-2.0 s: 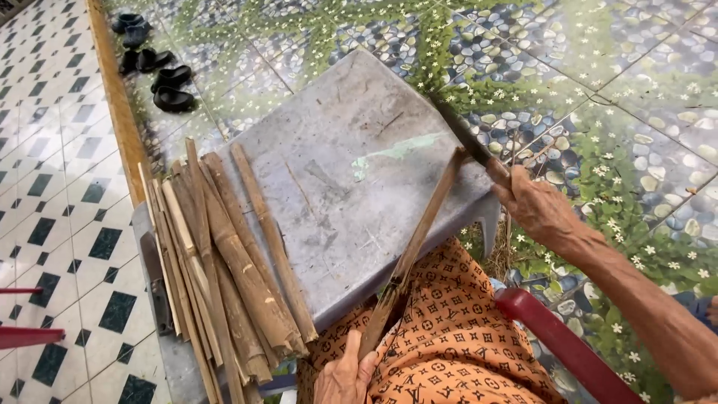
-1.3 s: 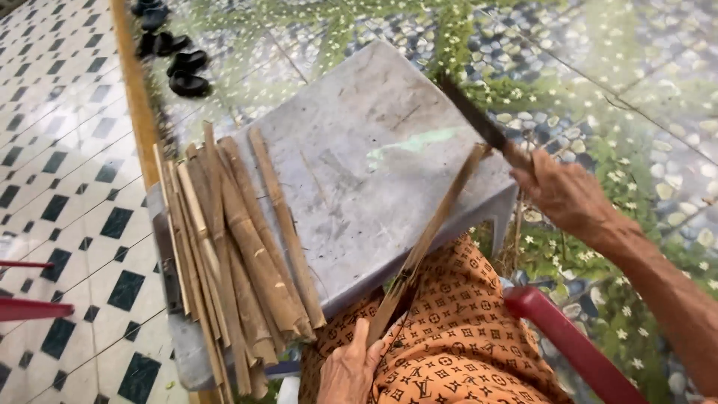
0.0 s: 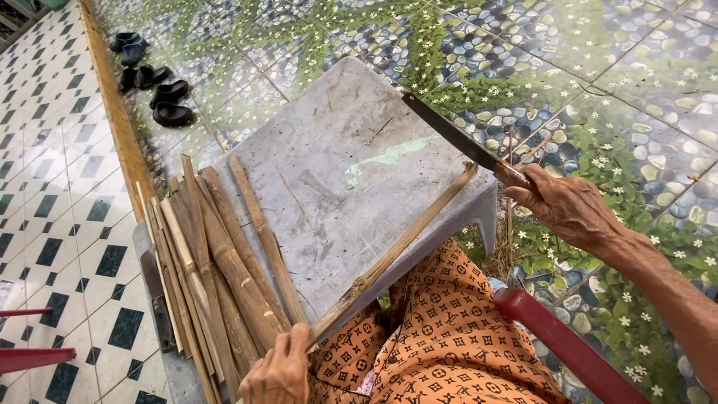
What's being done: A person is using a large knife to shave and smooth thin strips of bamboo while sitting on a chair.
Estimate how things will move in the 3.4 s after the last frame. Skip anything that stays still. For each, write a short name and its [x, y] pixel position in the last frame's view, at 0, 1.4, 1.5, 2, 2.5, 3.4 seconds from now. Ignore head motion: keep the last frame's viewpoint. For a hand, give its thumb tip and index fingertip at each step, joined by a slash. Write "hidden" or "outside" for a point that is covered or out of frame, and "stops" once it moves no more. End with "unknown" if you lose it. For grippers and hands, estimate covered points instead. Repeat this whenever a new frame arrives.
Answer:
large knife with wooden handle: [477, 154] [492, 128] [476, 155] [489, 120] [472, 157] [477, 145]
long split bamboo strip with a rough node: [361, 285] [326, 232] [325, 229] [317, 222] [318, 218] [323, 241]
left hand: [307, 341]/[300, 328] [242, 264]/[252, 271] [240, 261]/[250, 268] [241, 255]/[243, 259] [234, 244]/[243, 241] [254, 274]/[256, 265]
right hand: [515, 195]/[520, 185] [527, 183]/[541, 183] [520, 192]/[536, 191] [528, 179]/[547, 178] [535, 175]/[520, 161] [510, 192]/[529, 187]

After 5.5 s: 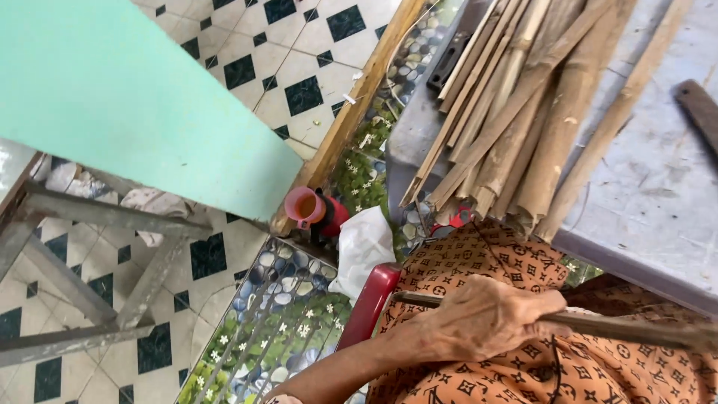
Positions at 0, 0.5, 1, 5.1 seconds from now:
large knife with wooden handle: [705, 118] [705, 118] [705, 118] outside
long split bamboo strip with a rough node: [628, 330] [599, 335] [657, 330] hidden
left hand: [558, 334]/[548, 315] [541, 326]/[554, 305] [568, 332]/[548, 300] unknown

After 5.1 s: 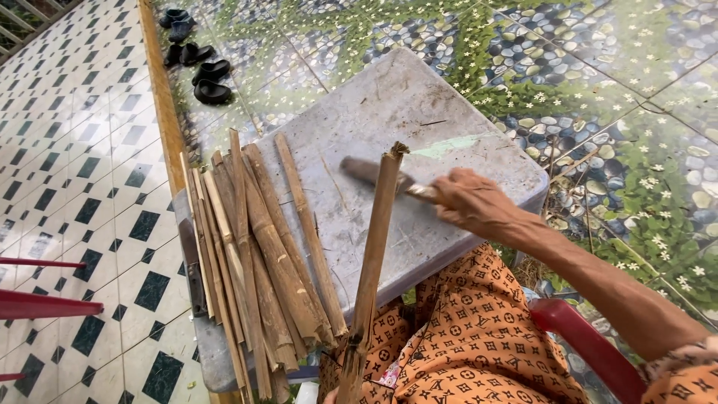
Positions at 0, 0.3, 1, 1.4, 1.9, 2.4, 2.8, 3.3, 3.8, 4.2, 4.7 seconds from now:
large knife with wooden handle: [404, 184] [505, 145] [523, 178] [523, 172] [503, 158] [507, 168] [509, 170] [488, 158] [498, 170] [494, 159] [500, 168]
long split bamboo strip with a rough node: hidden [397, 302] [430, 278] [436, 271] [434, 269] [430, 269] [432, 267] [429, 267] stops
right hand: [443, 211]/[441, 199] [554, 210]/[555, 187] [555, 220]/[547, 192] [555, 214]/[545, 193] [523, 194]/[523, 179] [533, 209]/[529, 191] [538, 210]/[534, 191] [507, 186]/[502, 182] [527, 207]/[521, 194] [514, 179]/[506, 173] [531, 205]/[523, 187]

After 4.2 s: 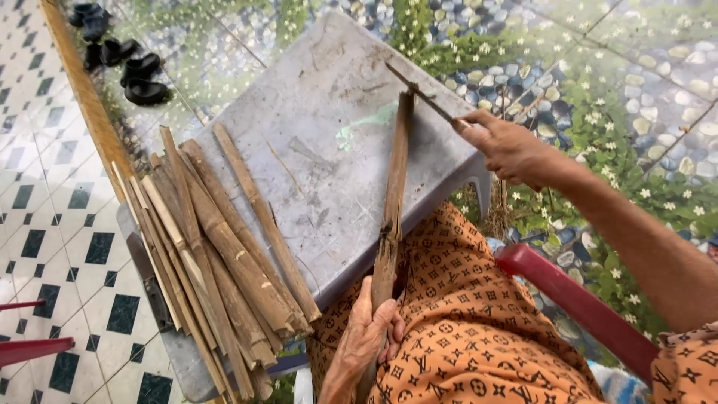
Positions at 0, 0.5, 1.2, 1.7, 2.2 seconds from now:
large knife with wooden handle: [440, 110] [448, 119] [431, 105] [429, 110] [429, 96]
left hand: [394, 298]/[386, 268] [391, 295]/[368, 268] [393, 295]/[372, 272] [401, 294]/[389, 272] [392, 294]/[388, 276]
right hand: [461, 127]/[455, 123] [482, 151]/[473, 135] [456, 140]/[452, 127] [451, 144]/[453, 129] [434, 98]/[426, 110]

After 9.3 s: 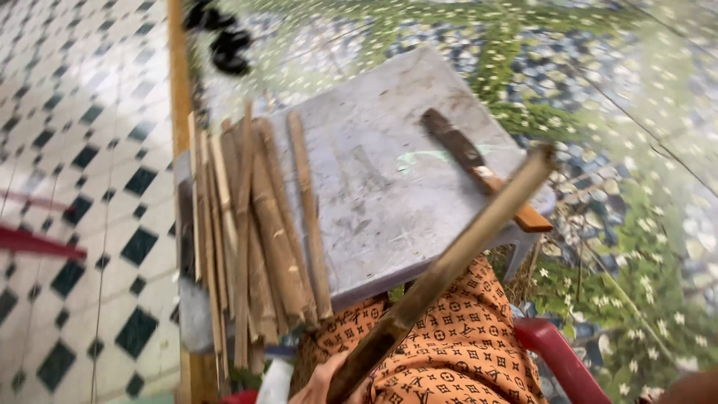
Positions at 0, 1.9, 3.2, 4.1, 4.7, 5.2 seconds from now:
long split bamboo strip with a rough node: [404, 314] [399, 300] [415, 319] [404, 321] [406, 321] [400, 321]
right hand: [532, 285]/[521, 278] [483, 237]/[481, 203] [590, 170]/[561, 179] [573, 168]/[547, 164] [549, 185]/[539, 174] [543, 188]/[542, 182]

